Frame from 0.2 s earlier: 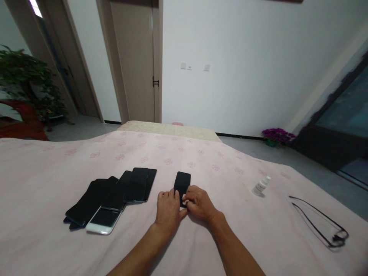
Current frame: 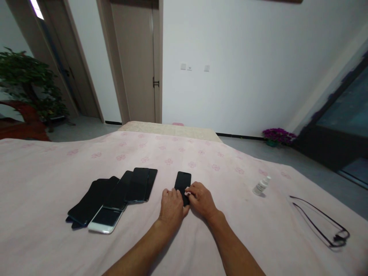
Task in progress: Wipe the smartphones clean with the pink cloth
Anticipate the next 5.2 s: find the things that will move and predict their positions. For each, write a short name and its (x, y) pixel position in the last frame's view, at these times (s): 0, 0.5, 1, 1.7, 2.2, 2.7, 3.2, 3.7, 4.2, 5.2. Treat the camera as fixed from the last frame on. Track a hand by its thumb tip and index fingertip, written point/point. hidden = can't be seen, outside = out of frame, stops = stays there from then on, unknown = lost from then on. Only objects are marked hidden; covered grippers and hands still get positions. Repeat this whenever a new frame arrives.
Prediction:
small pink cloth: (187, 193) (184, 187) (177, 192) (186, 184) (193, 177) (184, 182) (180, 185) (180, 181) (181, 176) (178, 175)
left hand: (187, 202)/(180, 195) (171, 202)/(177, 197) (169, 202)/(176, 196) (170, 203)/(177, 198) (170, 203)/(176, 197) (167, 199)/(171, 193) (171, 209)/(172, 189) (171, 206)/(171, 195) (174, 207)/(177, 198) (174, 206)/(177, 197)
right hand: (191, 194)/(185, 194) (188, 191)/(181, 186) (183, 197)/(174, 189) (190, 187)/(183, 181) (194, 176)/(191, 173) (186, 183)/(182, 180) (182, 187)/(177, 185) (182, 182)/(178, 181) (181, 175)/(179, 175) (179, 174)/(176, 175)

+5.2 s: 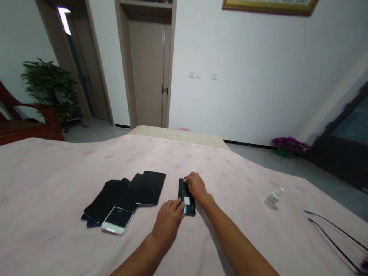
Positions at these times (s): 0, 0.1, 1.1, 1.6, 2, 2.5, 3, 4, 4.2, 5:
small pink cloth: (186, 181) (182, 181) (187, 183) (189, 185) (189, 180) (186, 180) (184, 184) (188, 189) (190, 186) (184, 178)
right hand: (187, 180)/(184, 180) (184, 181)/(181, 183) (189, 183)/(187, 183) (189, 184)/(189, 183) (191, 179)/(188, 176) (188, 180)/(185, 180) (187, 183)/(184, 183) (190, 188)/(188, 188) (192, 186)/(189, 187) (186, 177)/(183, 178)

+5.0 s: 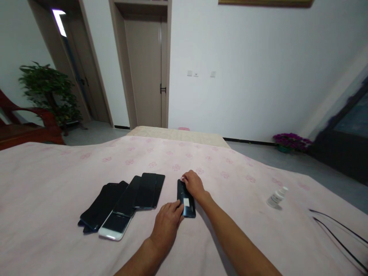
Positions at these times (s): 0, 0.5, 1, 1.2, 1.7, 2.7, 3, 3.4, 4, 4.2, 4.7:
small pink cloth: (183, 179) (180, 185) (178, 187) (185, 182) (192, 190) (198, 206) (202, 197) (201, 195) (201, 194) (194, 199) (194, 200)
left hand: (180, 215)/(184, 206) (180, 215)/(184, 206) (181, 215)/(185, 209) (181, 215)/(185, 209) (181, 215)/(186, 210) (181, 195)/(195, 188) (178, 200)/(188, 186) (180, 205)/(176, 193) (181, 214)/(177, 197) (180, 214)/(176, 198) (182, 220)/(178, 202)
right hand: (185, 178)/(183, 179) (183, 185)/(179, 187) (181, 186)/(177, 190) (186, 181)/(183, 183) (193, 190)/(192, 191) (201, 203)/(200, 205) (204, 196)/(201, 197) (204, 194)/(202, 196) (203, 194)/(201, 195) (197, 199)/(195, 201) (198, 200)/(195, 201)

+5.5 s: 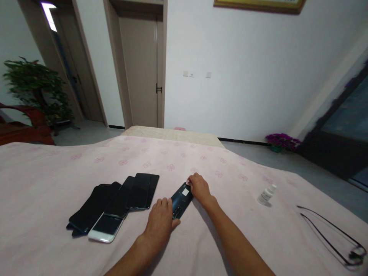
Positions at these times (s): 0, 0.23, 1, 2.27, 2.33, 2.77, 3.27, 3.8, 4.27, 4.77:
dark blue smartphone with white sticker on back: (181, 200) (179, 202) (178, 203) (180, 195) (181, 195) (180, 196) (178, 193) (175, 193) (173, 191) (178, 195)
small pink cloth: (189, 182) (182, 184) (178, 189) (187, 182) (186, 185) (189, 178) (190, 181) (189, 183) (186, 186) (186, 188)
left hand: (175, 219)/(172, 202) (176, 220)/(172, 205) (177, 219)/(172, 209) (171, 203)/(173, 201) (172, 203)/(173, 202) (172, 203)/(174, 202) (169, 202)/(170, 199) (165, 196)/(169, 194) (165, 192)/(169, 192) (174, 203)/(176, 197)
right hand: (190, 182)/(188, 183) (185, 184)/(182, 185) (180, 189)/(178, 189) (189, 184)/(184, 182) (187, 186)/(183, 184) (191, 179)/(187, 177) (191, 178)/(187, 178) (190, 181)/(187, 182) (187, 184)/(185, 185) (189, 187)/(185, 188)

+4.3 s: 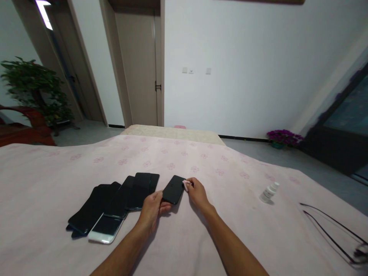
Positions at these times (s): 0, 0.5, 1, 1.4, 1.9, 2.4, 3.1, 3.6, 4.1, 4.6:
small pink cloth: (186, 185) (187, 187) (181, 184) (177, 185) (174, 180) (172, 182) (175, 190) (174, 194) (177, 194) (177, 194)
left hand: (165, 192)/(169, 192) (174, 202)/(177, 196) (173, 211)/(171, 191) stops
right hand: (188, 183)/(185, 184) (190, 186)/(186, 187) (185, 185)/(181, 185) (181, 185)/(178, 185) (176, 180)/(174, 181) (175, 180)/(172, 180) (180, 189)/(175, 189) (179, 195)/(175, 196) (183, 196)/(178, 196) (183, 196)/(178, 196)

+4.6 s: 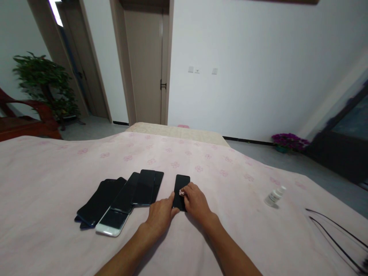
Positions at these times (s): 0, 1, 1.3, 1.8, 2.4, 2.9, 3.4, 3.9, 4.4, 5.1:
small pink cloth: (182, 192) (181, 190) (179, 196) (180, 198) (180, 196) (178, 195) (181, 192) (183, 193) (182, 201) (186, 198)
left hand: (176, 209)/(174, 192) (176, 209)/(174, 192) (176, 209)/(174, 192) (176, 209)/(174, 192) (177, 209)/(175, 192) (177, 209)/(175, 193) (176, 209)/(176, 193) (176, 209)/(174, 192) (176, 209)/(175, 192) (169, 202)/(172, 193)

